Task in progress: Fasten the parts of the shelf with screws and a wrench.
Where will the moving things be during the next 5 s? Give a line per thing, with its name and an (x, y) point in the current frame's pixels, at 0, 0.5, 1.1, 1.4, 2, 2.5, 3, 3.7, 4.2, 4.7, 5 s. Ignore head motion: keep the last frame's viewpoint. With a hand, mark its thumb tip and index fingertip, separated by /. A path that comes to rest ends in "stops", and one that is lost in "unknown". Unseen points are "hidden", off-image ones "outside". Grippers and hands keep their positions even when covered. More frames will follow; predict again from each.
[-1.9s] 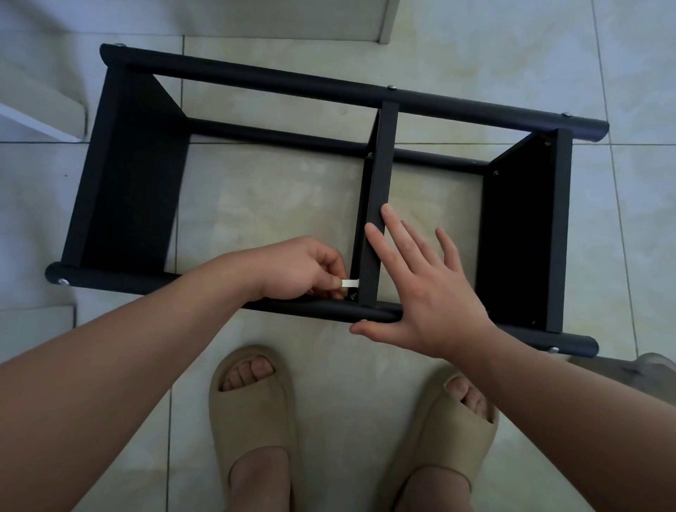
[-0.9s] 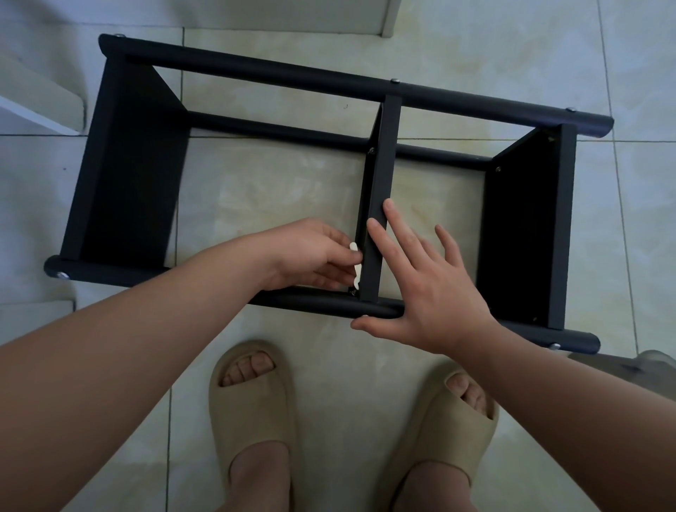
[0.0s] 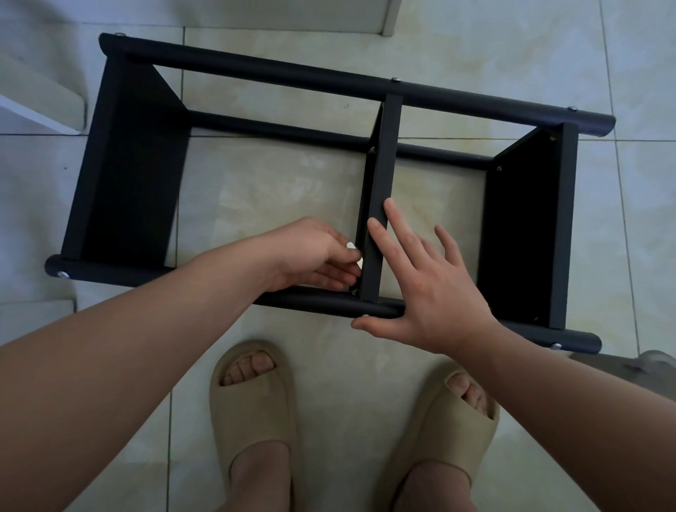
black three-tier shelf: (377, 185) (377, 185) (377, 185) (377, 185) (377, 185) (377, 185) (379, 203) outside outside outside outside
small silver wrench: (356, 257) (355, 258) (352, 271) (352, 276) (332, 273) (360, 70) (357, 42) (323, 372) outside outside outside
left hand: (361, 255)/(360, 260) (355, 256)/(357, 266) (344, 270)/(350, 278) (346, 278)/(352, 283) (320, 271)/(323, 278) (342, 75)/(334, 87) (331, 53)/(329, 54) (291, 389)/(286, 390) outside outside outside
right hand: (352, 321)/(374, 223) (352, 321)/(374, 223) (352, 321)/(374, 223) (352, 321)/(374, 223) (351, 321)/(373, 220) (421, 153)/(442, 79) (455, 102)/(458, 96) (520, 478)/(503, 413) outside outside outside/(412, 480)

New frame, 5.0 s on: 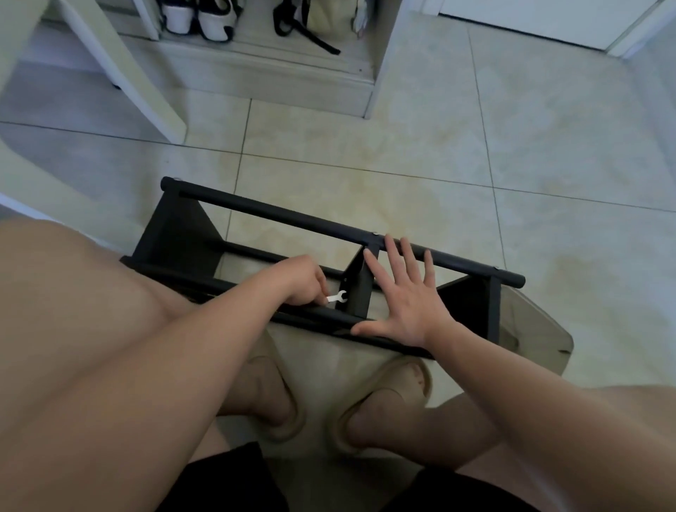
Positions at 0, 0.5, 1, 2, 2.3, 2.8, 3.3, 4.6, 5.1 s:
small silver wrench: (335, 298) (350, 288) (352, 280) (353, 279) (353, 280) (351, 286) (348, 288) (347, 302) (350, 290)
left hand: (326, 301)/(327, 296) (347, 288)/(349, 287) (357, 275)/(353, 275) (356, 277)/(353, 278) (355, 278)/(352, 276) (351, 281)/(351, 287) (345, 283)/(350, 289) (341, 302)/(344, 304) (348, 283)/(350, 288)

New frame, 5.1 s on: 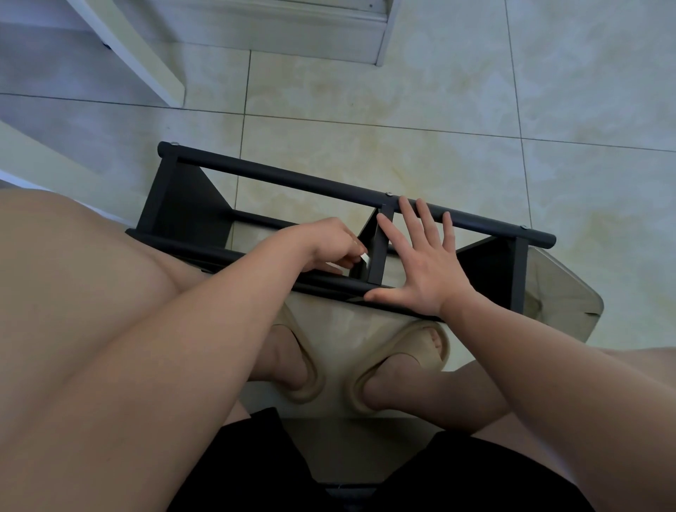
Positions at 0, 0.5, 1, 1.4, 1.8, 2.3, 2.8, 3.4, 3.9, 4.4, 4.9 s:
black three-tier shelf: (377, 244) (377, 244) (379, 244) (378, 244) (378, 243) (377, 243) (377, 244) (375, 244) (373, 242) (380, 227) (390, 138)
small silver wrench: (363, 257) (367, 245) (368, 237) (366, 245) (366, 252) (364, 256) (362, 263) (362, 270) (366, 179) (360, 155) (366, 113)
left hand: (361, 249)/(364, 255) (371, 240)/(364, 238) (371, 234)/(368, 237) (366, 241)/(364, 241) (367, 248)/(366, 251) (360, 251)/(365, 256) (355, 259)/(358, 265) (356, 271)/(357, 273) (346, 173)/(350, 176) (339, 158)/(342, 155) (344, 111)/(348, 107)
right hand: (363, 291)/(381, 213) (362, 290)/(380, 213) (363, 290)/(381, 213) (363, 290)/(381, 213) (363, 290)/(381, 214) (362, 290)/(380, 213) (362, 290)/(380, 213) (362, 290)/(380, 214) (404, 228)/(411, 180) (419, 194)/(429, 185) (432, 158)/(426, 136)

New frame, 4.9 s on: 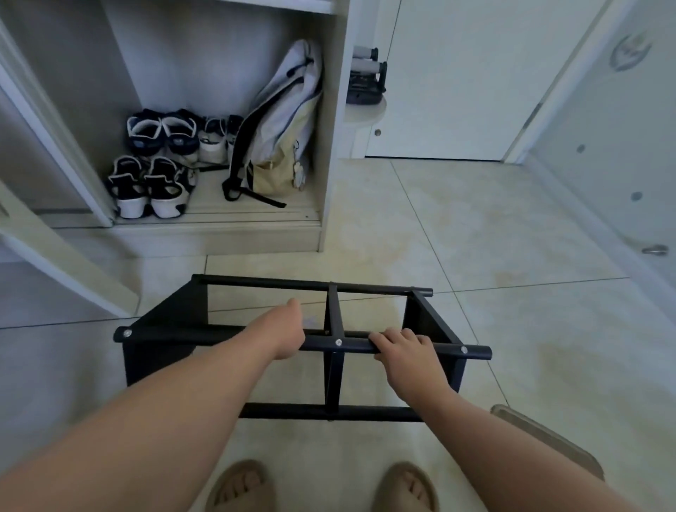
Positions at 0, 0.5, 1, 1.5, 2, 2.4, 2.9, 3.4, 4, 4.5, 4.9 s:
black three-tier shelf: (334, 348) (332, 332) (321, 321) stops
small silver wrench: (309, 322) (306, 364) (301, 378) (310, 388) (319, 368) (320, 371) (317, 370) (318, 368) (317, 372) (316, 379) (316, 385)
left hand: (288, 326)/(293, 319) (295, 359)/(292, 357) (289, 378)/(289, 382) (306, 387)/(307, 385) (320, 366)/(324, 368) (323, 371)/(323, 372) (319, 367)/(319, 368) (319, 365)/(319, 367) (316, 370)/(318, 374) (311, 378)/(314, 381) (312, 388)/(315, 390)
right hand: (378, 353)/(368, 331) (363, 392)/(359, 378) (326, 402)/(331, 342) (318, 402)/(319, 345) (317, 403)/(319, 346) (317, 402)/(326, 340) stops

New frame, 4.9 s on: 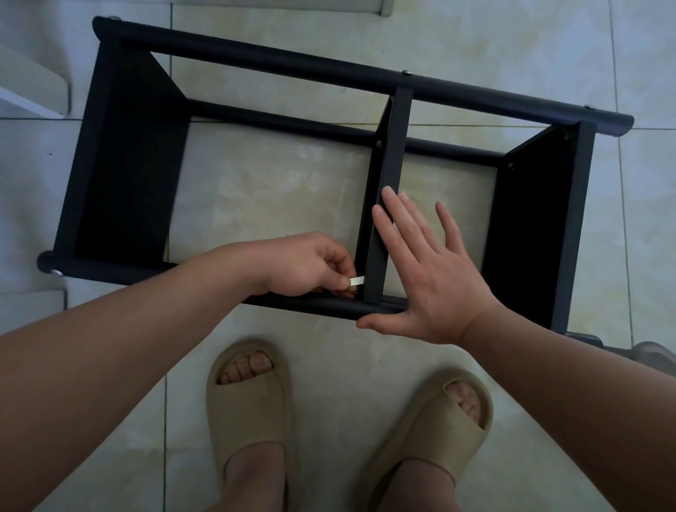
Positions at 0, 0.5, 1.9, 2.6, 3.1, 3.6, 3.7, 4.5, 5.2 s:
small silver wrench: (355, 281) (343, 279) (360, 252) (357, 262) (354, 276) (354, 284) (350, 281) (360, 250) (361, 246)
left hand: (348, 284)/(352, 290) (341, 279)/(348, 274) (365, 259)/(365, 261) (358, 256)/(361, 265) (346, 276)/(348, 281) (349, 284)/(355, 284) (353, 282)/(357, 278) (367, 250)/(369, 254) (365, 249)/(366, 252)

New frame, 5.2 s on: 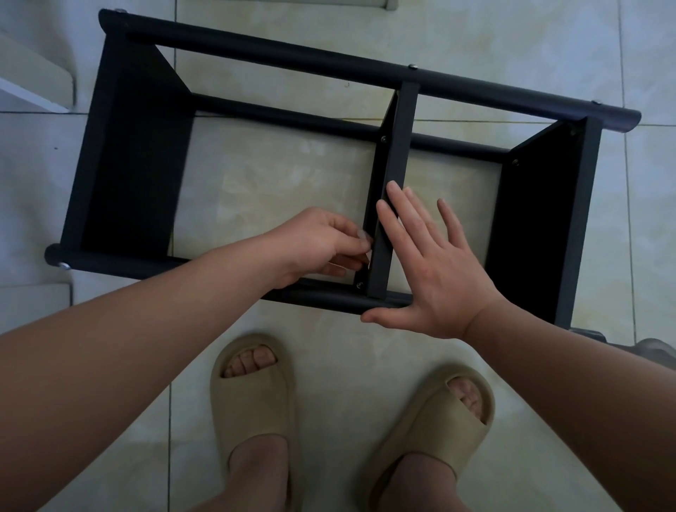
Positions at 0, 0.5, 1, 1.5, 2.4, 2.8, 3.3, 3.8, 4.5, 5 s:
small silver wrench: (365, 241) (366, 243) (361, 255) (362, 271) (362, 254) (365, 235) (367, 244) (362, 254) (361, 267) (360, 279)
left hand: (369, 244)/(370, 247) (372, 244)/(372, 250) (365, 253)/(366, 261) (354, 272)/(358, 279) (370, 252)/(371, 257) (371, 232)/(375, 240) (372, 242)/(373, 252) (364, 251)/(364, 261) (354, 266)/(360, 275) (354, 284)/(351, 291)

